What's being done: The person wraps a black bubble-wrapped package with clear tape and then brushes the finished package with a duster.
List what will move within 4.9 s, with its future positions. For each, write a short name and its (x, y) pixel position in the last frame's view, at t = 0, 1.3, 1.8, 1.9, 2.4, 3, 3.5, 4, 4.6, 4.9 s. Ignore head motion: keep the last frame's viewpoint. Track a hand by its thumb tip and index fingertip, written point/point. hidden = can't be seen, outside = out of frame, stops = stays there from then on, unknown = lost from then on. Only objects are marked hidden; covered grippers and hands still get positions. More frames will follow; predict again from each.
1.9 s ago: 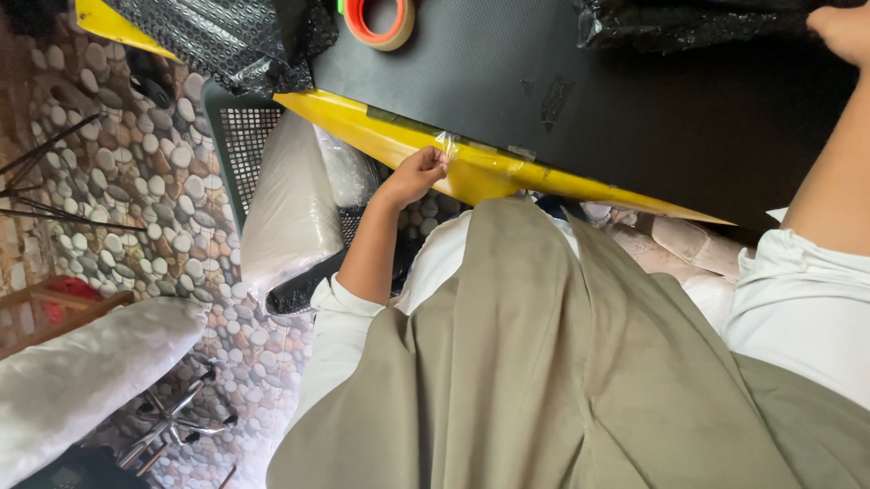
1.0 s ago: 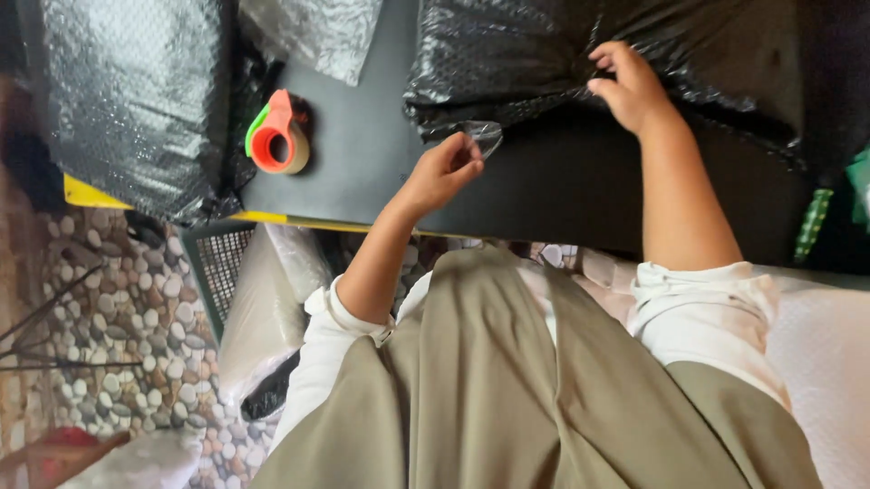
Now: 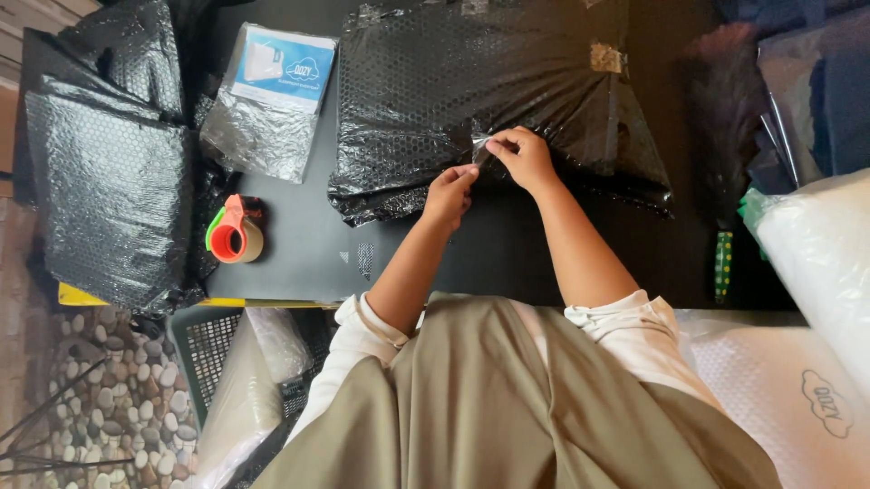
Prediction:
black bubble-wrapped package: (487, 102) (488, 98) (484, 100) (482, 102) (487, 100) (487, 101) (489, 98) (484, 117) (486, 133) (481, 136)
left hand: (476, 170)/(475, 170) (474, 169)/(472, 168) (477, 176)/(462, 174) (484, 173)/(477, 170) (473, 171)/(480, 137) (473, 182)/(470, 138) (359, 211)/(347, 210) (358, 224)/(351, 220) (383, 251)/(362, 232) (388, 249)/(382, 223)
right hand: (486, 145)/(491, 141) (490, 158)/(495, 149) (488, 162)/(493, 152) (489, 161)/(494, 150) (491, 158)/(486, 142) (489, 155)/(483, 135) (422, 217)/(405, 184) (397, 239)/(387, 223) (395, 250)/(390, 242) (395, 254)/(397, 253)

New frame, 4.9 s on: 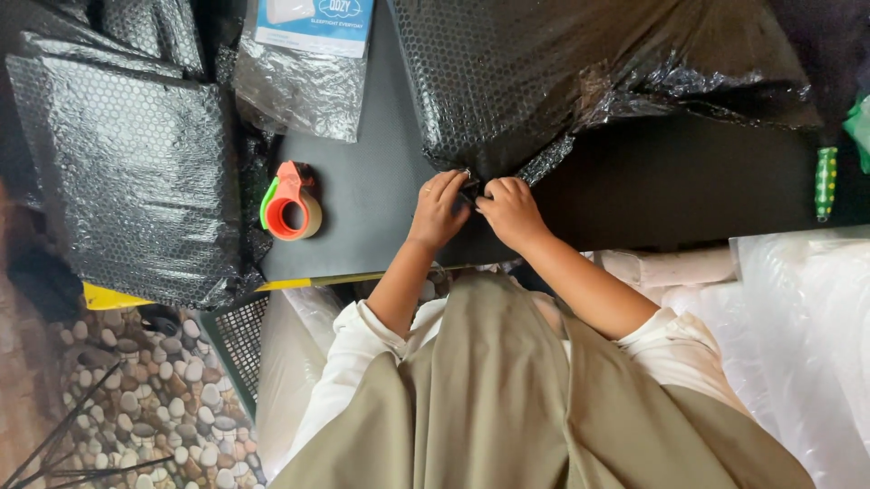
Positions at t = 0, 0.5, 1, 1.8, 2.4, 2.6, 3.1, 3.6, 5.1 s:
black bubble-wrapped package: (585, 57) (587, 53) (576, 47) (572, 57) (534, 106) (534, 107) (534, 108) (570, 84) (590, 66)
strip of clear tape: hidden hidden hidden hidden (406, 272) (404, 273) (407, 311) (439, 179) (443, 132)
left hand: (470, 203)/(467, 173) (460, 176)/(452, 172) (451, 177)/(436, 173) (437, 148)/(426, 143) (410, 280)/(402, 254) (392, 277)/(400, 281) (399, 320)/(397, 318) (424, 173)/(424, 169) (450, 156)/(438, 126)
right hand: (480, 207)/(482, 205) (449, 157)/(455, 159) (439, 159)/(450, 157) (461, 180)/(445, 159) (465, 173)/(444, 133) (465, 173)/(443, 134) (471, 171)/(443, 135) (495, 159)/(447, 134) (479, 173)/(452, 146)

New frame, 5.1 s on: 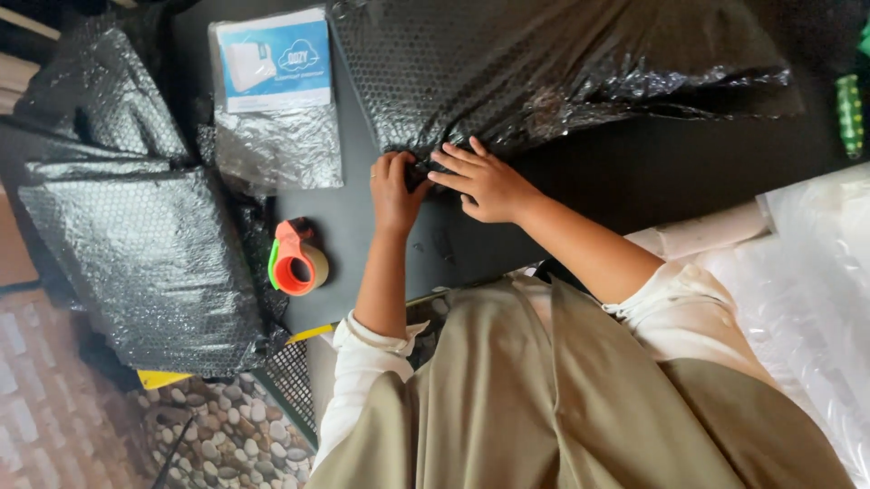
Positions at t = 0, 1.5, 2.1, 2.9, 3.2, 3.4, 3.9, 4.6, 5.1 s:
black bubble-wrapped package: (551, 65) (553, 19) (560, 8) (567, 5) (544, 19) (515, 43) (545, 102) (616, 102) (543, 103)
strip of clear tape: (440, 291) (440, 291) (440, 291) (440, 291) (440, 291) (440, 291) (440, 291) (440, 296) (473, 333)
left hand: (432, 184)/(412, 160) (693, 105)/(683, 118) (674, 136)/(702, 97) (688, 86)/(698, 57) (686, 103)/(702, 76) (695, 112)/(704, 82) (432, 293)/(423, 282) (444, 300)/(444, 305) (461, 342)/(463, 345)
right hand: (463, 195)/(428, 177) (666, 134)/(664, 116) (675, 134)/(674, 125) (704, 69)/(710, 69) (671, 72)/(706, 53) (662, 75)/(688, 55) (670, 80)/(681, 64) (670, 90)/(687, 82) (662, 99)/(683, 82)

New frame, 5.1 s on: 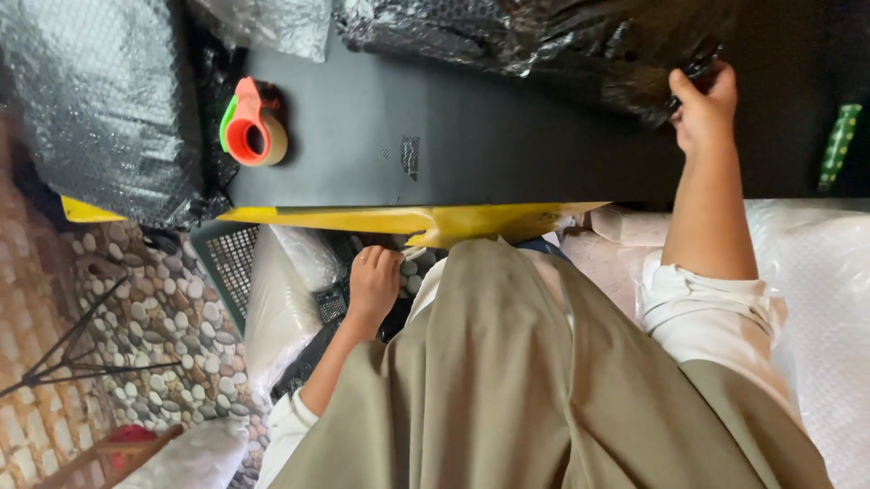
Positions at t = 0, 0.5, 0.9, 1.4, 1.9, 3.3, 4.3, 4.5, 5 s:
black bubble-wrapped package: (557, 38) outside outside outside outside (542, 17) (528, 34) stops
feather duster with green handle: (846, 115) (846, 115) (846, 115) (846, 115) (846, 115) (846, 115) outside outside outside
strip of clear tape: (412, 253) (636, 123) (636, 87) (636, 94) hidden hidden hidden hidden hidden
left hand: (397, 257)/(398, 260) (646, 103)/(646, 92) (644, 72)/(657, 54) (666, 98)/(677, 66) (629, 70)/(633, 29) (365, 94)/(346, 108) (360, 107)/(340, 101) stops
right hand: (674, 71)/(701, 58) (666, 73)/(691, 68) (658, 74)/(680, 68) (651, 80)/(670, 74) (669, 83)/(702, 74) (705, 43)/outside (811, 115)/(814, 111) (677, 120)/(662, 93) (597, 73)/(601, 48)

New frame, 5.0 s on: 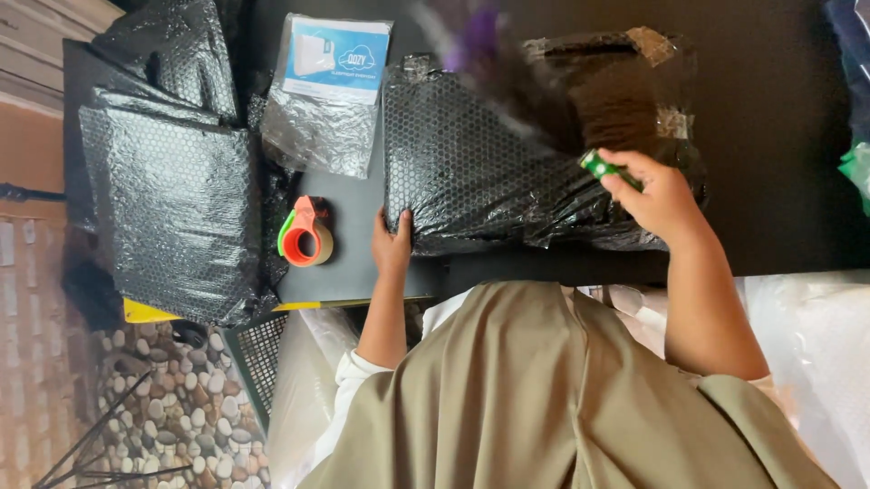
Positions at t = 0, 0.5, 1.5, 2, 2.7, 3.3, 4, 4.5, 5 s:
feather duster with green handle: (523, 98) (505, 120) (603, 108) (678, 65) (589, 190) (638, 203) (777, 125) (681, 145) (845, 138)
left hand: (407, 210)/(384, 206) (404, 214)/(385, 205) (424, 201)/(385, 170) (473, 195)/(442, 157) (469, 199)/(437, 161) (472, 194)/(442, 156) (474, 193)/(443, 156) (471, 194)/(443, 158) (388, 214)/(382, 208)
right hand: (605, 180)/(605, 161) (605, 218)/(595, 189) (671, 214)/(668, 190) (744, 182)/(736, 159) (693, 221)/(671, 208) (742, 269)/(723, 254) (779, 242)/(779, 225) (740, 242)/(733, 223) (715, 204)/(709, 202)

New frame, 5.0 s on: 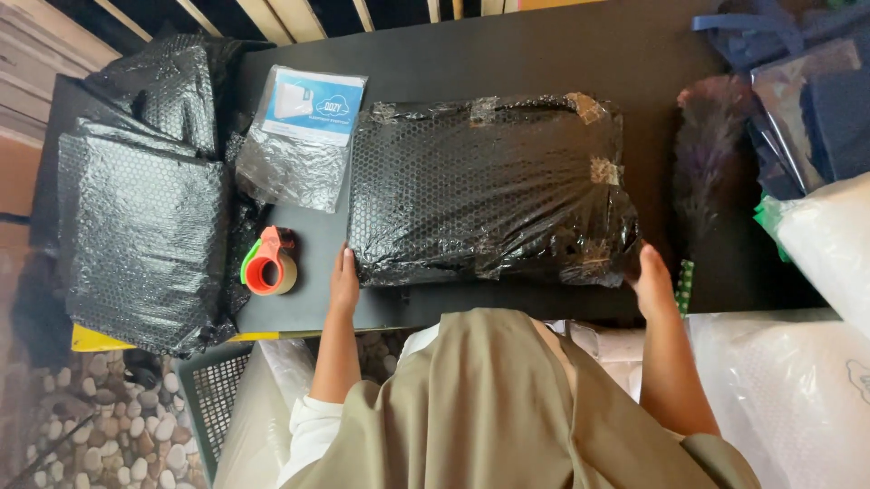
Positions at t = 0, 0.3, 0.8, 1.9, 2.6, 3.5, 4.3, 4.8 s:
black bubble-wrapped package: (489, 190) (497, 213) (478, 139) (479, 178) stops
feather duster with green handle: (700, 183) (700, 183) (700, 183) (621, 125) (409, 126) (441, 114) (502, 147) (543, 124)
left hand: (348, 246)/(345, 241) (263, 245)/(285, 235) (364, 213)/(339, 207) (417, 261)/(365, 217) stops
right hand: (647, 246)/(645, 245) (744, 226)/(713, 214) (602, 213)/(625, 194) (601, 235)/(621, 214) (544, 218)/(534, 197) (543, 201)/(538, 185) (614, 234)/(602, 219) (625, 228)/(616, 212)

